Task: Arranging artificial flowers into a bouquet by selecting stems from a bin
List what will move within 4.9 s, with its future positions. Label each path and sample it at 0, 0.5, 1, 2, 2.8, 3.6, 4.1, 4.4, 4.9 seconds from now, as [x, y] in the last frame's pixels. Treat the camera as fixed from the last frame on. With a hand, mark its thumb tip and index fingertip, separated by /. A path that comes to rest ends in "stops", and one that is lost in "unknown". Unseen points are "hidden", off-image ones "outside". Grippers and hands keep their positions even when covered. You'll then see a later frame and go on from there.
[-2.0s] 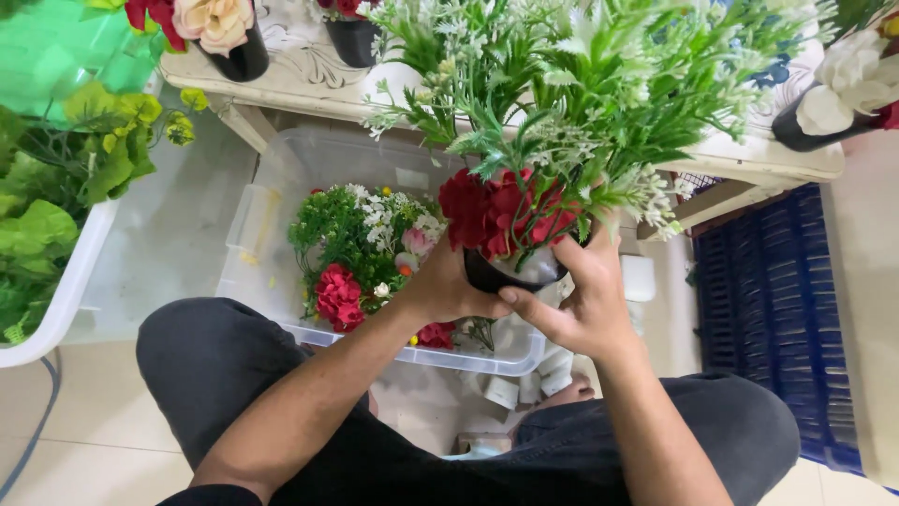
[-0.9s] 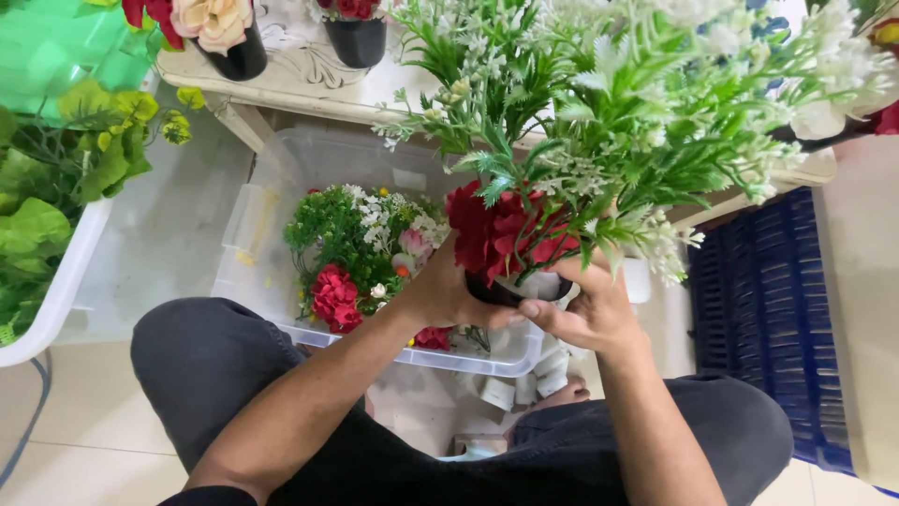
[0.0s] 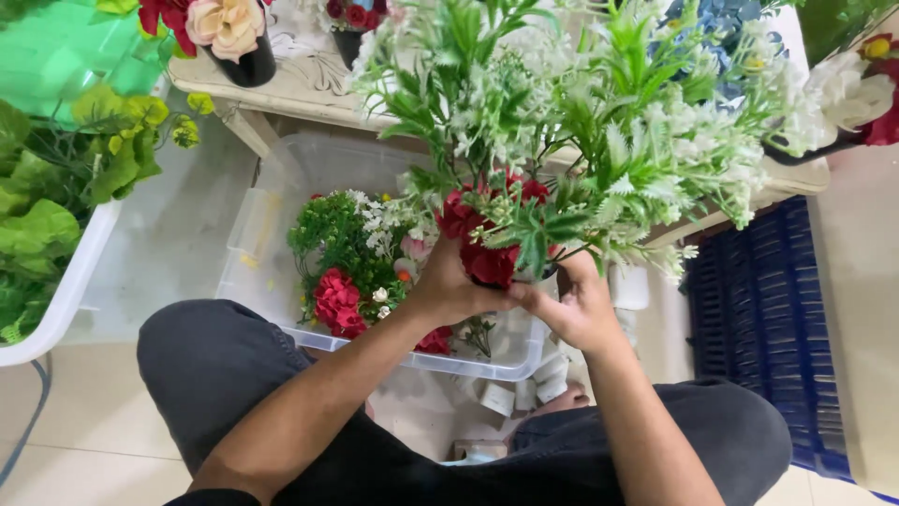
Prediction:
black pot with green, white and red artificial flowers: [508, 197] [511, 188] [516, 194] [510, 192] [502, 180] [485, 176] [493, 178] [507, 180] [527, 198]
left hand: [527, 303]/[504, 245] [531, 285]/[513, 252] [528, 279]/[517, 233] [532, 268]/[507, 262] [523, 276]/[517, 242] [483, 288]/[489, 253] [454, 294]/[464, 281] [465, 268]/[491, 253] [471, 260]/[486, 263]
right hand: [512, 299]/[529, 273] [558, 252]/[596, 228] [527, 267]/[517, 235] [528, 267]/[532, 230] [540, 278]/[547, 247] [537, 282]/[537, 244] [562, 273]/[582, 205] [570, 275]/[571, 218] [547, 272]/[557, 239]

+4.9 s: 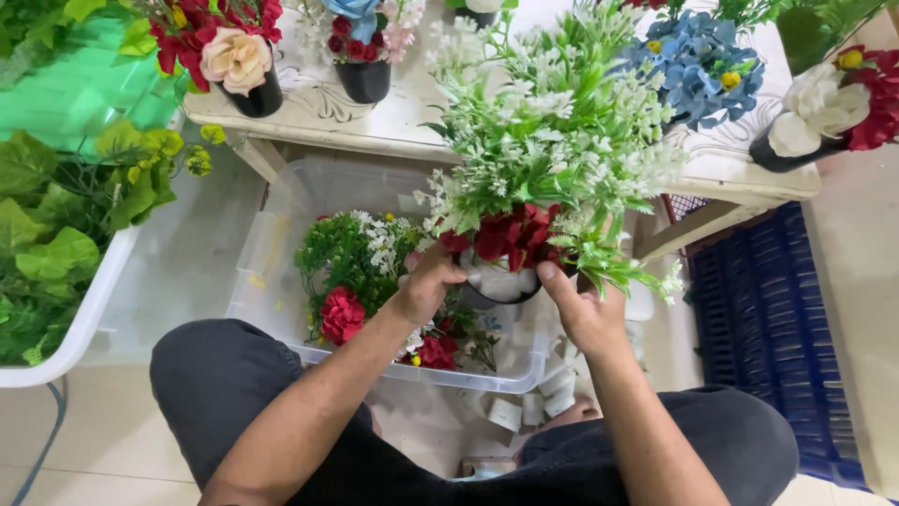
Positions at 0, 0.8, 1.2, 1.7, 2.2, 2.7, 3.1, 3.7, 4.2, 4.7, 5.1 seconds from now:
black pot with green, white and red artificial flowers: [517, 204] [541, 113] [565, 48] [562, 33] [558, 27] stops
left hand: [466, 266]/[480, 268] [541, 233]/[518, 138] [563, 174]/[541, 93] [580, 148]/[546, 78] [580, 146]/[542, 74] [575, 140]/[547, 81] [580, 146]/[553, 85] [570, 146]/[542, 88] [571, 148]/[540, 93] [572, 150]/[542, 92] [547, 143]/[523, 63]
right hand: [539, 275]/[547, 243] [577, 167]/[583, 146] [594, 111]/[607, 83] [596, 98]/[625, 74] [593, 101]/[606, 76] [586, 95]/[621, 78] [604, 66]/[621, 61] [599, 75]/[606, 84] [592, 82]/[597, 96] [588, 96]/[617, 86] [584, 95]/[605, 76]

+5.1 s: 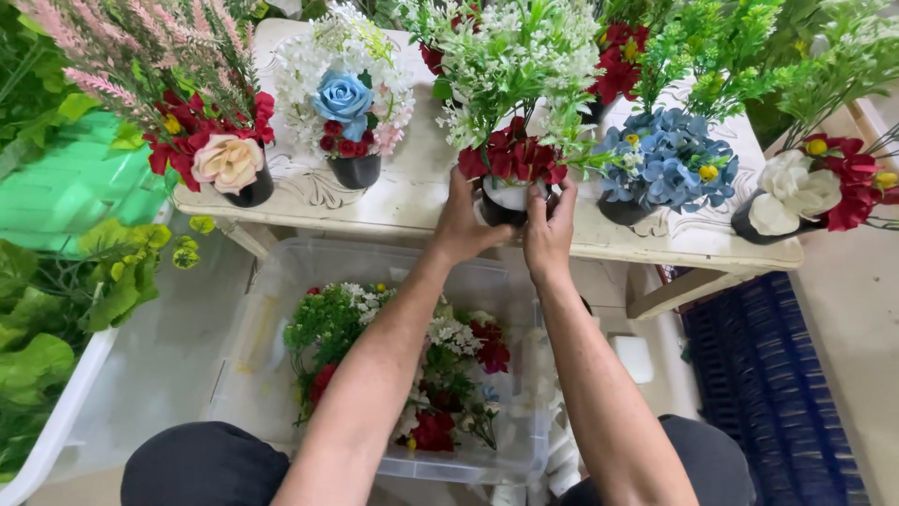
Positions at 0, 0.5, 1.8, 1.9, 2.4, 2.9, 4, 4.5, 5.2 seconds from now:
black pot with green, white and red artificial flowers: [511, 134] [509, 137] [506, 130] [507, 129] [506, 132] [511, 136] [512, 141] [513, 150] [426, 250]
left hand: [507, 227]/[482, 163] [489, 182]/[483, 173] [501, 186]/[468, 159] [504, 189]/[468, 158] [521, 208]/[488, 176] [525, 209]/[491, 167] [523, 209]/[492, 176] [531, 219]/[497, 181] [439, 342]/[418, 289]
right hand: [535, 187]/[552, 172] [515, 183]/[527, 175] [527, 185]/[530, 177] [524, 185]/[529, 175] [532, 190]/[531, 174] [530, 182]/[550, 169] [542, 176]/[547, 179] [534, 204]/[545, 192] [471, 297]/[463, 298]

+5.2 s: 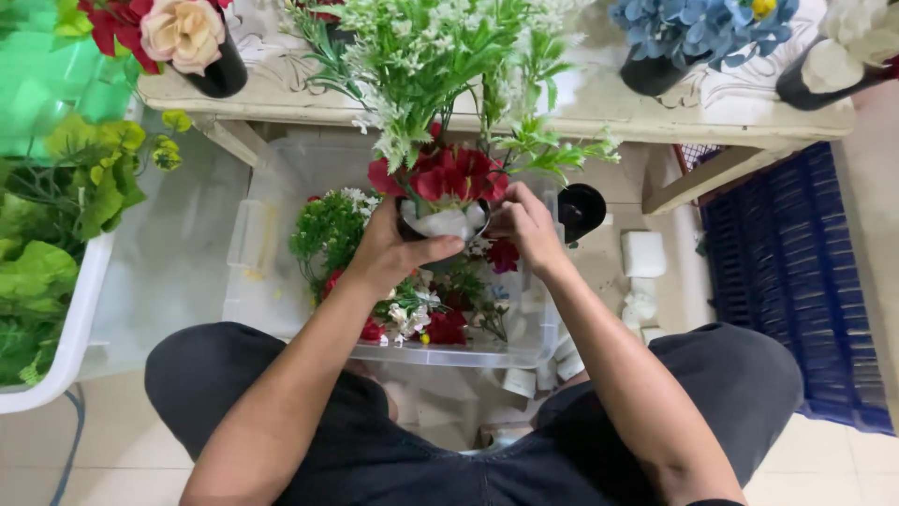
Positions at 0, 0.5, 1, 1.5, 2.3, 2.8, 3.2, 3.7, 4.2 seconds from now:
black pot with green, white and red artificial flowers: [449, 148] [439, 164] [425, 165] [428, 161] [424, 157] [434, 151] [425, 147] [422, 146] [410, 142]
left hand: [468, 253]/[442, 195] [480, 254]/[450, 205] [463, 247]/[430, 193] [455, 239]/[431, 200] [457, 244]/[431, 193] [460, 255]/[433, 198] [454, 249]/[434, 197] [453, 240]/[428, 188] [442, 231]/[413, 175]
right hand: [501, 204]/[491, 205] [423, 324]/[411, 323] [479, 276]/[486, 274] [460, 291]/[463, 288] [492, 313]/[492, 301] [470, 241]/[482, 237] [495, 225]/[492, 229] [487, 237]/[491, 229] [454, 302]/[451, 287]

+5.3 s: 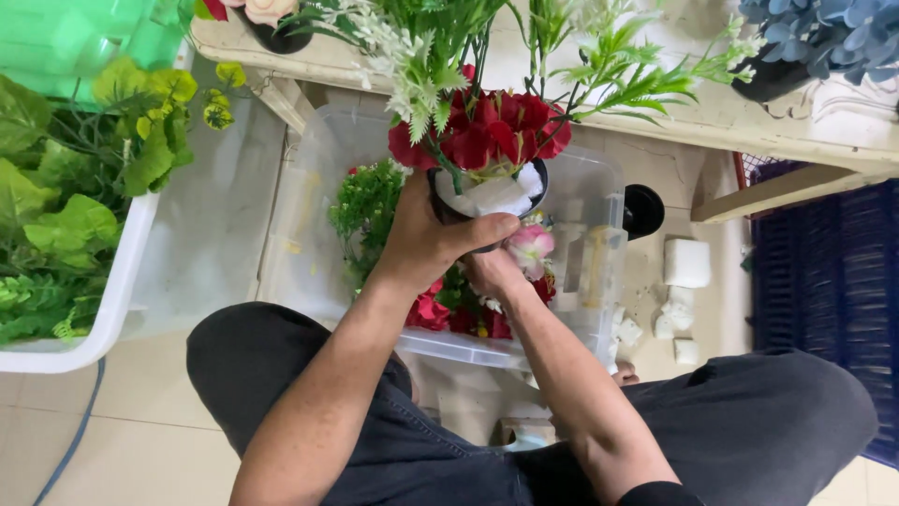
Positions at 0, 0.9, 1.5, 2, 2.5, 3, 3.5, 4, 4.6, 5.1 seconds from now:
black pot with green, white and red artificial flowers: [482, 115] [491, 119] [505, 117] [497, 120] [544, 155] [536, 157] [518, 174] [545, 192] [564, 195] [565, 182]
red hydrangea flower cluster: hidden [565, 198] [575, 206] [681, 224] [758, 257] [759, 253] [712, 213] [676, 240] [687, 257] [679, 236]
pale pink flower: [530, 246] [542, 254] [553, 261] [553, 261] hidden hidden hidden hidden hidden hidden
left hand: [518, 230]/[491, 161] [523, 226]/[501, 165] [532, 229]/[509, 174] [525, 228]/[500, 177] [558, 273]/[534, 220] [570, 285]/[539, 216] [548, 280]/[540, 226] [554, 290]/[541, 272] [587, 300]/[572, 272] [594, 301]/[566, 249]
right hand: [476, 274]/[475, 261] [517, 240]/[545, 230] [535, 216]/[552, 204] [614, 236]/[628, 196] [682, 253]/[655, 252] [611, 295]/[652, 244] [659, 271]/[696, 235] [632, 274]/[674, 227] [625, 266]/[642, 238] [624, 253]/[694, 229]

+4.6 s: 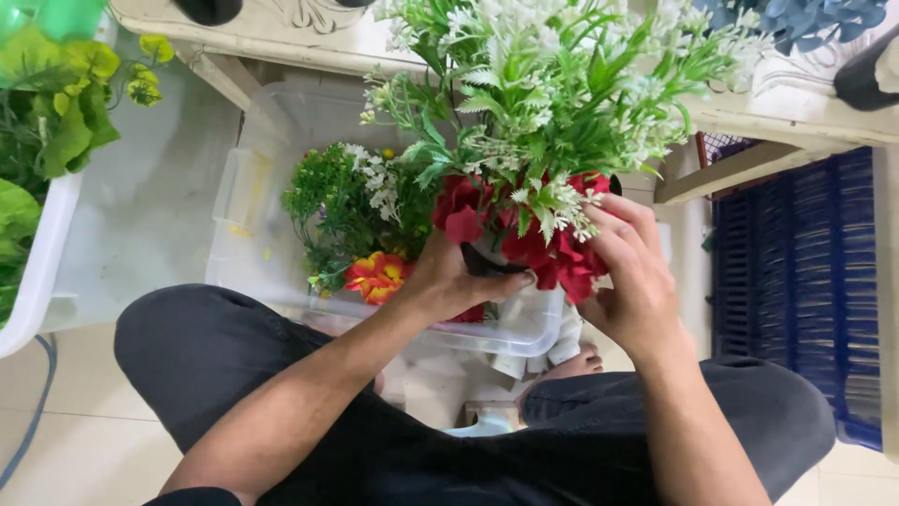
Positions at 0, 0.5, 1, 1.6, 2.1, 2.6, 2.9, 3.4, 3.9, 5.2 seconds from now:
black pot with green, white and red artificial flowers: [508, 176] [510, 162] [507, 159] [512, 162] [508, 161] [503, 159] [507, 161] [497, 164] [503, 156] [509, 157]
red hydrangea flower cluster: [562, 242] [558, 209] [557, 212] [552, 224] [543, 232] [536, 230] [540, 229] [537, 233] [544, 224] [535, 230]
left hand: [532, 283]/[518, 255] [539, 284]/[513, 232] [540, 286]/[510, 220] [552, 281]/[510, 211] [537, 273]/[494, 199] [531, 261]/[489, 198] [537, 260]/[497, 212] [530, 257]/[503, 236] [534, 268]/[493, 211] [536, 276]/[493, 201]
right hand: [571, 247]/[583, 219] [567, 235]/[631, 210] [565, 233]/[583, 227] [559, 248]/[551, 234] [538, 267]/[542, 240] [541, 264]/[536, 246] [534, 257]/[544, 245] [550, 248]/[569, 220] [548, 250]/[563, 241] [530, 271]/[548, 264]

